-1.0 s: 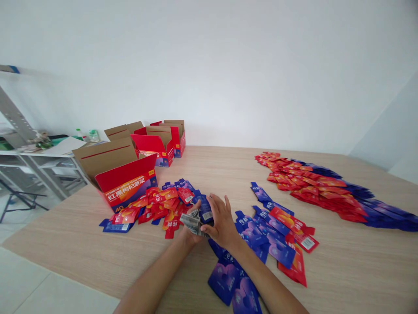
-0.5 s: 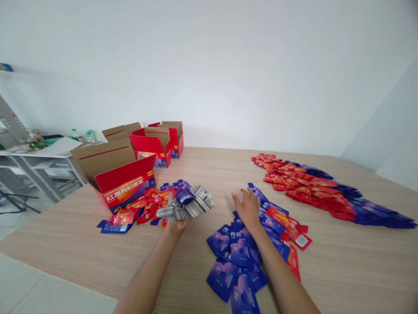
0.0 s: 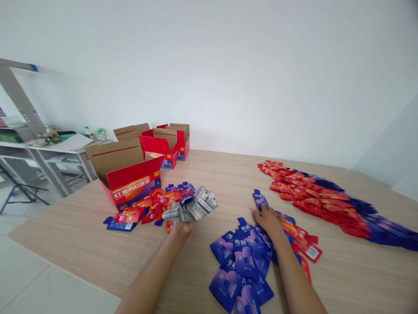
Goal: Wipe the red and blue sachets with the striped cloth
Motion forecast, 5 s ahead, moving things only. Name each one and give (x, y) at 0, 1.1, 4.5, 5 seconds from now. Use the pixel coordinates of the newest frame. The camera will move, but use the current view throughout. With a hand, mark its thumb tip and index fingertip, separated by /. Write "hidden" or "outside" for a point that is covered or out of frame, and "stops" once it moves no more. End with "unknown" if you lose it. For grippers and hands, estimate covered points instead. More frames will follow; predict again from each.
striped cloth: (195, 207) (204, 217) (197, 212) (196, 210)
blue sachet: (261, 201) (216, 199) (202, 218) (203, 223)
left hand: (178, 191)/(195, 185) (195, 199)/(207, 201) (188, 198)/(196, 196) (190, 196)/(203, 193)
right hand: (254, 209)/(261, 206) (222, 204)/(227, 198) (195, 245)/(192, 217) (190, 254)/(193, 217)

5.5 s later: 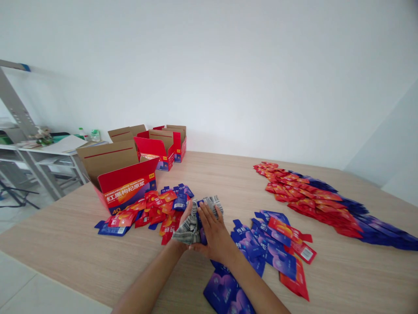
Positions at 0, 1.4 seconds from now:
right hand: (191, 243)/(196, 209) (199, 236)/(187, 217)

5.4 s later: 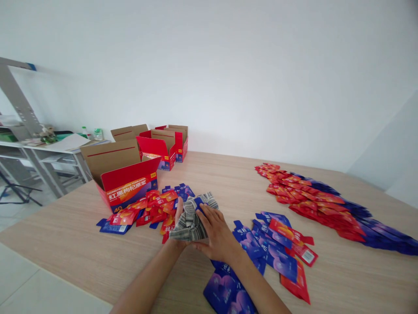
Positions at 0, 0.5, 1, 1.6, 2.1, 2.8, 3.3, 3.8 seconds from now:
striped cloth: (191, 221) (192, 219) (191, 216) (185, 214) (185, 211) (198, 229) (182, 208) (194, 216)
blue sachet: (202, 212) (201, 210) (195, 213) (203, 222) (211, 223) (206, 204) (173, 198) (173, 198)
left hand: (184, 198)/(200, 201) (189, 198)/(204, 196) (184, 197)/(197, 193) (183, 195)/(199, 193) (178, 194)/(194, 189) (208, 209)/(212, 211) (172, 192)/(182, 188) (188, 199)/(197, 201)
right hand: (194, 244)/(196, 212) (202, 240)/(195, 212) (208, 237)/(193, 215) (205, 218)/(201, 211) (209, 218)/(206, 213) (211, 213)/(209, 202) (244, 210)/(256, 207) (244, 218)/(251, 219)

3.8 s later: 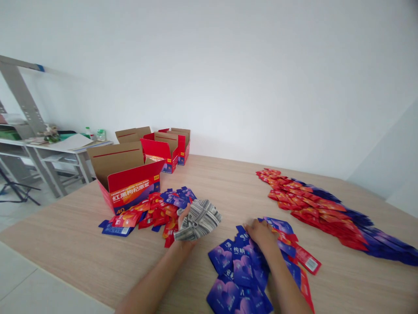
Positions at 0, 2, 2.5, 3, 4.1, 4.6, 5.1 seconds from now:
striped cloth: (198, 220) (205, 224) hidden hidden (198, 224) (197, 233) (198, 225)
red sachet: (284, 236) (203, 229) (207, 223) (212, 221) (203, 225) (212, 220) (206, 224)
left hand: (192, 203)/(201, 204) (199, 218)/(198, 216) unknown
right hand: (247, 223)/(253, 225) (192, 254)/(193, 224) (200, 251)/(193, 226) (206, 243)/(206, 213) (197, 244)/(196, 223) (205, 234)/(206, 216) (195, 255)/(199, 226)

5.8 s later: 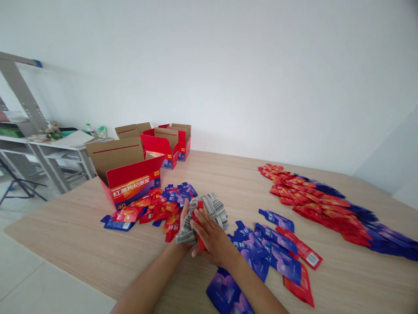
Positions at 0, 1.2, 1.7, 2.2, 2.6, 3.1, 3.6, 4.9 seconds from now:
striped cloth: (200, 218) (203, 222) (203, 224) (202, 227) (201, 220) (192, 218) (199, 231) (198, 224)
red sachet: (201, 228) (206, 214) (198, 219) (207, 215) (202, 217) (208, 210) (213, 210) (207, 222)
right hand: (190, 253)/(190, 221) (198, 235)/(192, 219) (192, 245)/(191, 236) (197, 251)/(201, 227) (197, 244)/(197, 232) (210, 219)/(213, 219) (217, 220)/(208, 207) (206, 240)/(199, 215)

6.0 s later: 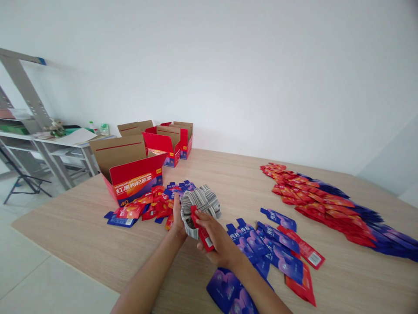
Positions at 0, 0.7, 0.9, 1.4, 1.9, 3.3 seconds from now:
striped cloth: (199, 208) (195, 209) (196, 212) (199, 213) (204, 220) (205, 220)
red sachet: (202, 229) (212, 213) (211, 212) (209, 217) (211, 219) (205, 214)
left hand: (181, 192)/(199, 190) (183, 190)/(203, 187) (187, 190)/(205, 190) (192, 192)/(209, 193) (204, 201)/(216, 202) (195, 199)/(204, 206)
right hand: (198, 246)/(194, 222) (215, 210)/(215, 204) (216, 212)/(214, 201) (213, 221)/(206, 205) (212, 216)/(209, 201) (206, 223)/(203, 209)

